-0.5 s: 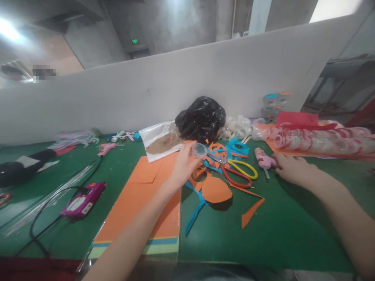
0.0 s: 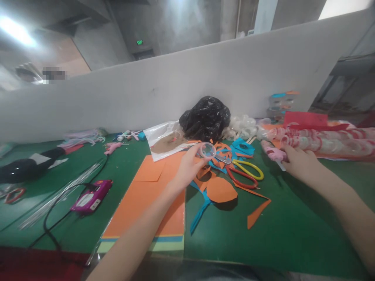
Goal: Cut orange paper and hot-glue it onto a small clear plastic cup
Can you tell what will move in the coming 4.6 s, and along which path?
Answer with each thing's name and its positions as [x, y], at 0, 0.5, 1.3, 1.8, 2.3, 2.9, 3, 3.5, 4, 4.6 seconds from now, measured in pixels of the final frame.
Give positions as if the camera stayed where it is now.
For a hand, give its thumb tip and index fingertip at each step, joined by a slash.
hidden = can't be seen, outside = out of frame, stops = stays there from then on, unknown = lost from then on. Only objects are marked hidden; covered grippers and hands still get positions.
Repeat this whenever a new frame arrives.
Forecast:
small clear plastic cup: [206, 151] [209, 153] [220, 157] [219, 157] [219, 156] [218, 157] [218, 157] [218, 156] [209, 151] [208, 149]
pink hot glue gun: [277, 155] [270, 155] [254, 156] stops
left hand: [210, 157]/[207, 145] [212, 158]/[209, 147] [223, 163]/[216, 157] [220, 162]/[215, 156] [219, 162]/[214, 155] [219, 163]/[214, 155] [218, 163]/[214, 155] [220, 162]/[214, 155] [213, 157]/[206, 150] [212, 157]/[206, 149]

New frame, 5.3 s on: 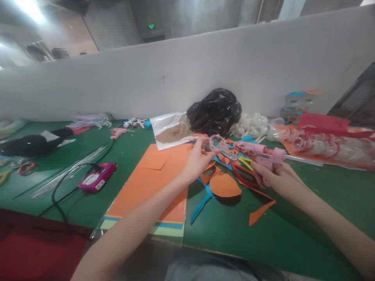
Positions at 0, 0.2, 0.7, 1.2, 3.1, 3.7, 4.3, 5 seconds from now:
small clear plastic cup: [215, 144] [215, 144] [215, 143] [215, 143] [215, 144] [214, 145] [221, 149] [228, 153]
left hand: [219, 151]/[212, 143] [218, 151]/[212, 142] [218, 151]/[212, 143] [218, 151]/[211, 143] [218, 152]/[210, 144] [218, 152]/[210, 144] [221, 156]/[217, 148] [225, 161]/[223, 150]
right hand: [248, 162]/[262, 186] [247, 163]/[262, 186] [248, 163]/[262, 186] [248, 163]/[262, 186] [246, 170]/[262, 190] unknown

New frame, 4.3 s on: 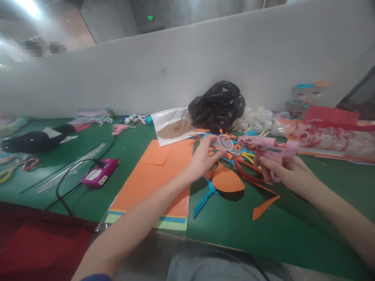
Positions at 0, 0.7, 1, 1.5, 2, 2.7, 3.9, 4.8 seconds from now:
small clear plastic cup: [224, 144] [231, 148] [231, 148] [231, 148] [231, 149] [225, 143] hidden hidden
pink hot glue gun: [274, 150] [270, 152] [270, 152] [270, 152] [269, 152] [292, 136] [294, 137] [291, 139]
orange paper circle: [228, 180] [228, 180] [228, 180] [228, 180] [228, 180] [228, 180] [232, 190] [231, 189]
left hand: [224, 151]/[220, 142] [228, 156]/[226, 144] [228, 156]/[226, 144] [228, 156]/[225, 144] [227, 156]/[225, 144] [224, 149]/[220, 139] [229, 185]/[235, 178] [229, 185]/[232, 179]
right hand: [255, 157]/[265, 176] [254, 161]/[268, 181] [254, 161]/[269, 182] [255, 161]/[269, 183] [254, 161]/[268, 184] [270, 146]/[277, 166] [271, 144]/[278, 166] [275, 144]/[278, 149]

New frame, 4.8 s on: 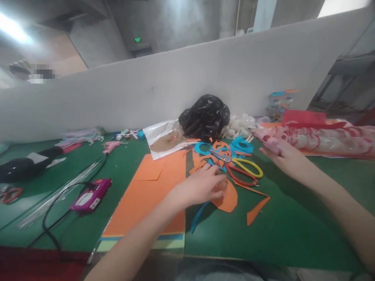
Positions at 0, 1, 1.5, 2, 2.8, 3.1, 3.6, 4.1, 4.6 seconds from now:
small clear plastic cup: hidden [223, 170] [233, 172] [233, 175] [234, 176] [234, 177] [230, 171] [228, 169] [213, 157]
pink hot glue gun: [271, 144] [273, 161] stops
orange paper circle: [226, 197] [229, 173] [235, 172] [236, 173] [235, 172] [235, 172] [230, 168] [227, 165] [212, 154]
left hand: [223, 193]/[225, 186] [229, 178]/[224, 163] [236, 185]/[238, 178] [239, 186]/[235, 163] [241, 186]/[231, 164] [240, 186]/[230, 165] [236, 183]/[228, 162] [232, 179]/[224, 158] [220, 160]/[209, 150]
right hand: [259, 149]/[264, 153] [254, 152]/[249, 148] [236, 179]/[227, 169] [236, 177]/[229, 164] [235, 181]/[230, 168] [234, 181]/[231, 171] [236, 177]/[235, 172] [240, 167]/[235, 166] [240, 174]/[244, 171]

